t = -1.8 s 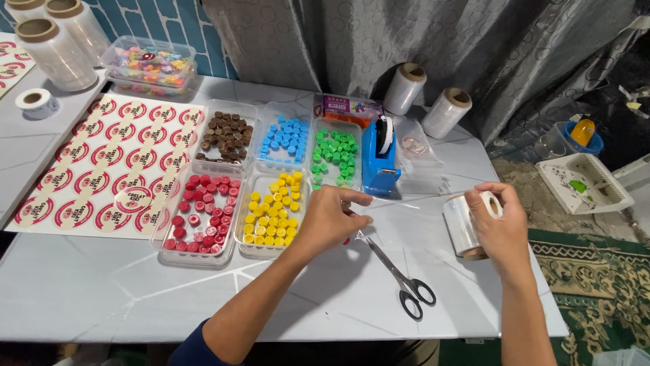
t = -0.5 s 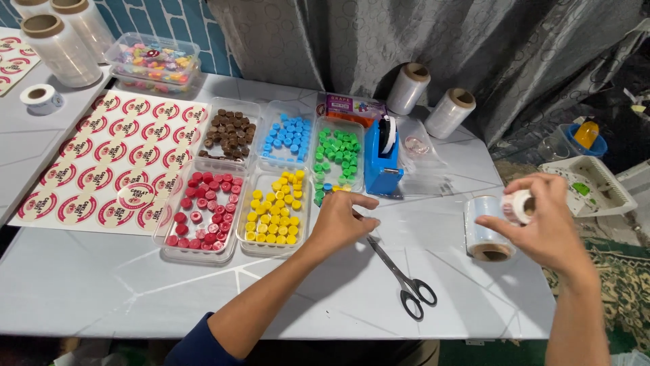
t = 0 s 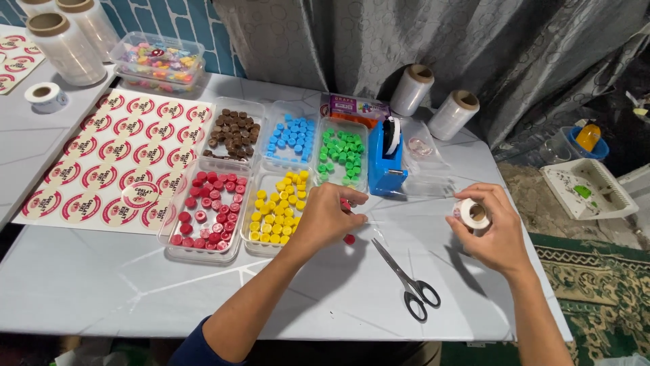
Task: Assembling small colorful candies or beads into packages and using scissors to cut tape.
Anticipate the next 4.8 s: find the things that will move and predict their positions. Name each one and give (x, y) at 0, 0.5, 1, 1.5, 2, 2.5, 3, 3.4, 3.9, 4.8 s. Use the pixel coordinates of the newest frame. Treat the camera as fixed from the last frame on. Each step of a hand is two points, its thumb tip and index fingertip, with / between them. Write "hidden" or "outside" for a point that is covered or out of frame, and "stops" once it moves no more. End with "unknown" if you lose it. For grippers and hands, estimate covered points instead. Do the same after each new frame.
black-handled scissors: (406, 281) (406, 281) (406, 281) (413, 288) (398, 296) (397, 290) (382, 270) (377, 264) stops
small white sticker roll: (471, 213) (448, 217) (435, 220) stops
left hand: (363, 219)/(365, 195) (362, 217)/(365, 195) (371, 223)/(371, 204) (373, 223)/(371, 197) (370, 223)/(369, 191) (360, 234)/(366, 186) (357, 234)/(362, 186) (356, 236)/(360, 185) stops
right hand: (447, 220)/(458, 197) (431, 228)/(438, 201) (412, 268)/(413, 262) (419, 313)/(414, 294) (416, 321)/(406, 299) (404, 303)/(392, 304) (389, 271)/(367, 279) (382, 268)/(361, 273) (378, 269)/(359, 272) (371, 273)/(360, 273)

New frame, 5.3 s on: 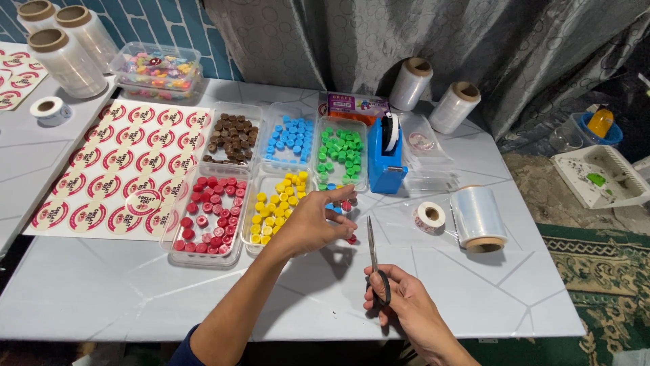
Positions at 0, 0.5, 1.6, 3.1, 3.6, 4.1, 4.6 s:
black-handled scissors: (375, 266) (377, 264) (379, 248) (376, 234) (419, 227) (413, 228) (409, 232)
piece of clear film: hidden hidden hidden (361, 209) (376, 215) (375, 216) (380, 212)
left hand: (354, 232)/(354, 185) (353, 231)/(353, 185) (358, 230)/(354, 184) (357, 234)/(357, 183) (362, 234)/(374, 181) (362, 231)/(375, 181) (373, 232)/(383, 190)
right hand: (371, 275)/(362, 273) (382, 270)/(364, 278) (388, 250)/(365, 257) (371, 239)/(365, 237) (399, 243)/(407, 224) (379, 245)/(400, 231) (375, 249)/(397, 235)

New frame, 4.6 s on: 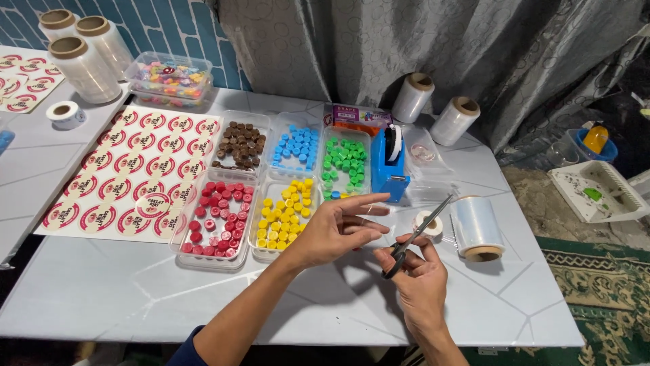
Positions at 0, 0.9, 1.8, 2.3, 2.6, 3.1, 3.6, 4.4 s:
black-handled scissors: (412, 239) (426, 248) (417, 256) (418, 256) (419, 255) (416, 258) (407, 253) (414, 285)
piece of clear film: (386, 218) (385, 224) (387, 233) (388, 233) (388, 233) (385, 230) (366, 204) (385, 223)
left hand: (379, 237)/(389, 196) (381, 240)/(388, 211) (384, 253)/(393, 218) (384, 253)/(393, 218) (384, 252)/(393, 218) (381, 252)/(391, 214) (368, 231)/(368, 177) (379, 249)/(388, 200)
right hand: (379, 254)/(401, 241) (413, 278)/(420, 252) (416, 287)/(409, 259) (425, 265)/(409, 259) (427, 266)/(412, 259) (420, 278)/(409, 261) (421, 279)/(406, 251) (440, 297)/(423, 286)

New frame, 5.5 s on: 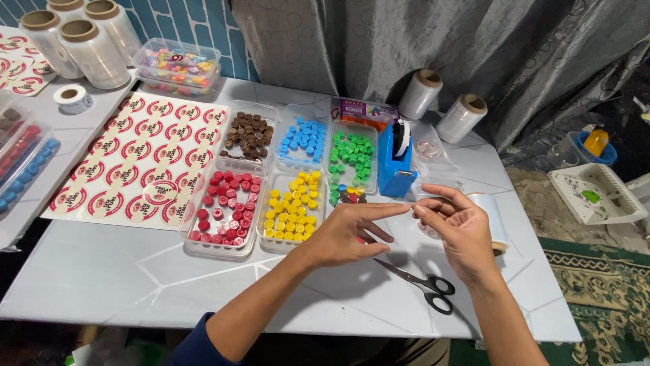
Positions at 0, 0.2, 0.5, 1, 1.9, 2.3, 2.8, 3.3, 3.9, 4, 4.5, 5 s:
piece of clear film: (403, 223) (405, 224) (397, 229) (389, 223) (359, 195) (362, 199) (361, 195) (366, 195) (371, 200) (370, 201) stops
round red candy: (359, 238) (359, 238) (359, 238) (359, 238) (359, 238) (359, 234) hidden hidden hidden hidden hidden (397, 200)
left hand: (387, 251)/(409, 206) (385, 251)/(408, 205) (387, 247)/(403, 202) (386, 235)/(398, 192) (358, 185)/(346, 143) (362, 190)/(351, 145) (355, 187)/(348, 147) (361, 191)/(353, 151) (365, 216)/(367, 199) (364, 216)/(369, 204) (361, 217)/(350, 192) (364, 223)/(357, 190)
right hand: (417, 212)/(425, 186) (424, 215)/(433, 195) (432, 237)/(435, 217) (425, 262)/(426, 245) (364, 214)/(360, 201) (356, 243)/(352, 226) (361, 198)/(358, 190) (367, 196)/(369, 197) (376, 206)/(377, 204) (375, 207)/(376, 205) (372, 203)/(380, 205) (369, 204)/(377, 190)

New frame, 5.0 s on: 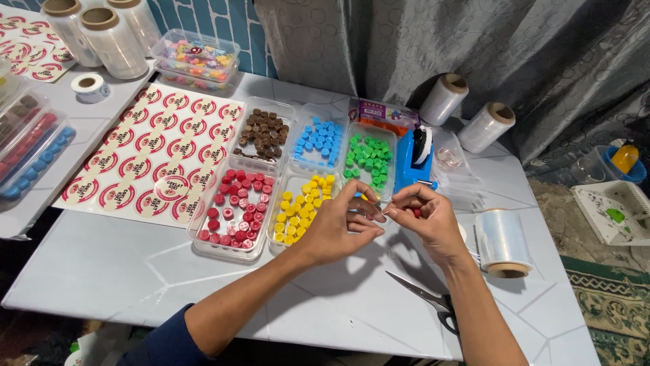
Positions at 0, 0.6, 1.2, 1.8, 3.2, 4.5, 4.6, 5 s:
black-handled scissors: (430, 297) (430, 297) (430, 297) (430, 297) (430, 297) (437, 302) (441, 304) (442, 294)
round red candy: (416, 212) (417, 211) (413, 211) hidden hidden (372, 268) stops
left hand: (380, 235)/(374, 200) (378, 230)/(373, 193) (375, 223)/(371, 191) (371, 217)/(369, 183) (369, 210)/(365, 170) stops
right hand: (386, 215)/(394, 200) (389, 208)/(395, 198) (385, 210)/(390, 201) (396, 204)/(396, 200) (437, 292)/(436, 286) (457, 325)/(446, 296) (461, 329)/(450, 299) (449, 316)/(444, 288)

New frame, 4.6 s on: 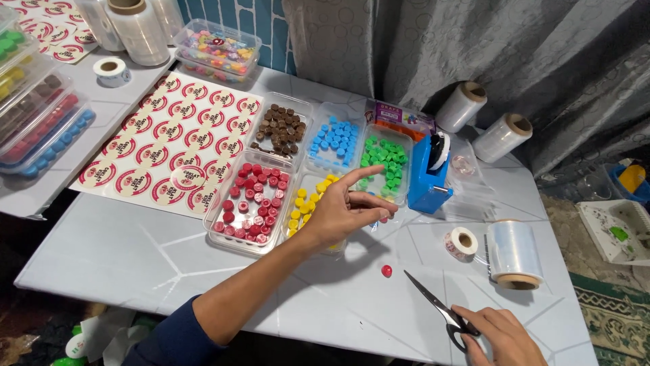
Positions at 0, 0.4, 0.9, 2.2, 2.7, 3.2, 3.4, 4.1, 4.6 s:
black-handled scissors: (446, 311) (449, 302) (460, 232) (445, 229) (434, 226) (434, 223) (435, 221) (441, 252) (438, 239)
left hand: (388, 215)/(385, 168) (388, 215)/(384, 168) (389, 221)/(390, 170) (388, 224)/(391, 171) (389, 226)/(390, 173) (389, 228)/(394, 175) (390, 229)/(397, 185) (389, 224)/(389, 177) (389, 227)/(393, 196)
right hand: (465, 338)/(456, 307) (456, 323)/(452, 295) (471, 254)/(472, 229) (464, 250)/(460, 226) (456, 251)/(448, 224) (445, 252)/(440, 225) (447, 251)/(442, 221) (455, 273)/(443, 248) (453, 260)/(441, 236)

